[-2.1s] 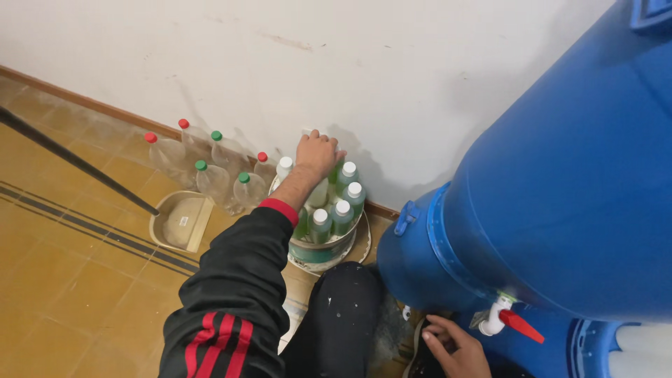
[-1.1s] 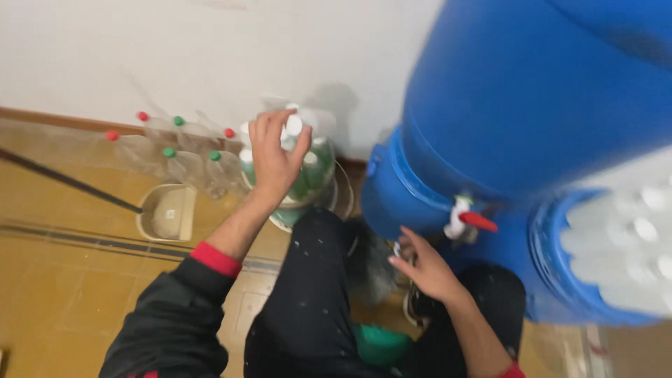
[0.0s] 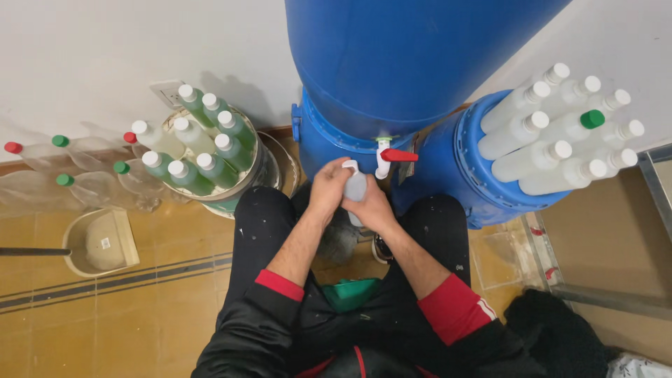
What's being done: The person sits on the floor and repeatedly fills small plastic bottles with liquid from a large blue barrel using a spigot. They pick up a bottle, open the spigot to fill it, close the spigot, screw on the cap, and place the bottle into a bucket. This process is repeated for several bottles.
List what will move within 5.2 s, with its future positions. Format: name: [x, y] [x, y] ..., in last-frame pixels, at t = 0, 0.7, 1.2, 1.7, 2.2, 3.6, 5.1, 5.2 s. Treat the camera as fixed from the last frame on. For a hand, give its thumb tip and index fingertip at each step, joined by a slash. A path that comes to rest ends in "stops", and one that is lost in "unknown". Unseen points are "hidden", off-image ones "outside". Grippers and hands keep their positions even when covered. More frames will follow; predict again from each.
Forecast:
small translucent plastic bottle: [355, 190] [362, 193] [363, 190] [370, 186] [368, 185] [371, 184] [368, 190] [368, 190]
white bottle cap: [350, 166] [340, 181] [343, 177] [350, 174] [349, 173] [349, 178] [346, 184] [346, 185]
left hand: [353, 166]/[350, 160] [349, 174]/[351, 170] [381, 203]/[361, 181] [391, 197]/[369, 176] [386, 197]/[368, 176] [368, 198]/[365, 169] [366, 202]/[359, 180] [366, 201]/[359, 179]
right hand: [334, 201]/[355, 180] [344, 195]/[369, 179] [400, 168]/[421, 143] [382, 163]/[408, 164] [381, 161]/[398, 182] [359, 192]/[373, 169] [358, 197]/[369, 174] [358, 198]/[369, 174]

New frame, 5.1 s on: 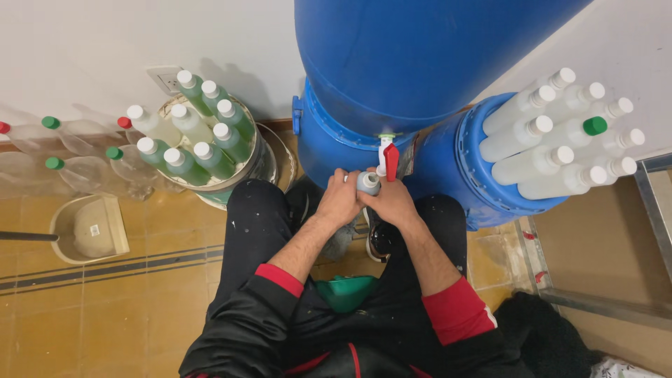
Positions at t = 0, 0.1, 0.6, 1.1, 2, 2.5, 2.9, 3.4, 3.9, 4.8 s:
left hand: [365, 197]/[358, 175] [364, 196]/[358, 174] [364, 198]/[359, 175] [364, 197]/[359, 174] [364, 199]/[360, 176] [359, 199]/[347, 174] [366, 242]/[356, 231] [368, 236]/[356, 229] stops

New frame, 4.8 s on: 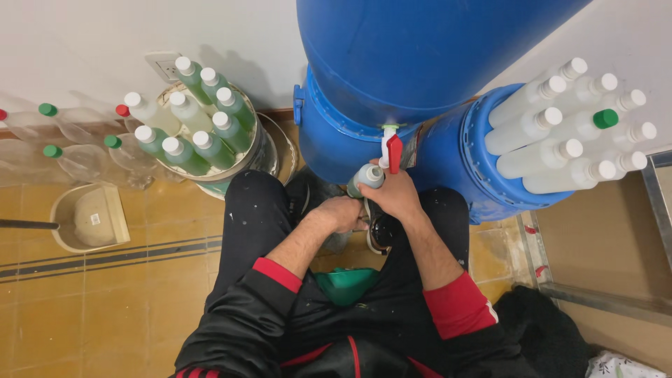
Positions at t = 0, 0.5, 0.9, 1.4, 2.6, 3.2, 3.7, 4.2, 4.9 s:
left hand: [370, 229]/[360, 220] [368, 230]/[360, 221] [367, 228]/[360, 219] [367, 227]/[359, 216] [365, 223]/[357, 214] [364, 219]/[359, 211] [352, 151]/[346, 142] [402, 183]/[370, 153] [411, 177]/[373, 164]

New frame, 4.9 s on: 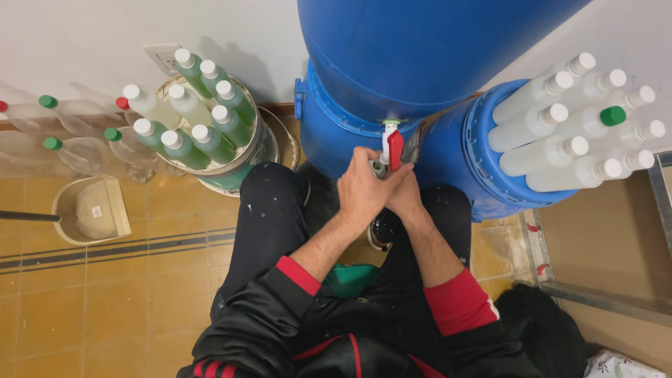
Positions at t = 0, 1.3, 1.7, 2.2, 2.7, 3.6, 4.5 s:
small translucent plastic bottle: [377, 170] [377, 171] [377, 172] [372, 167] [376, 171] [374, 170] [364, 183]
red spigot handle: [396, 149] [395, 149] [394, 150] [391, 149] [388, 147] [386, 138] [384, 138]
left hand: [413, 172]/[374, 158] [409, 170]/[372, 166] [405, 168]/[370, 166] [396, 170]/[381, 136] [384, 165]/[384, 139] [376, 137]/[381, 153] [368, 181]/[365, 142]
right hand: [360, 178]/[373, 165] [365, 176]/[376, 171] [366, 175]/[376, 172] [364, 176]/[374, 169] [359, 169]/[372, 166] [355, 177]/[375, 165] [352, 187]/[364, 154]

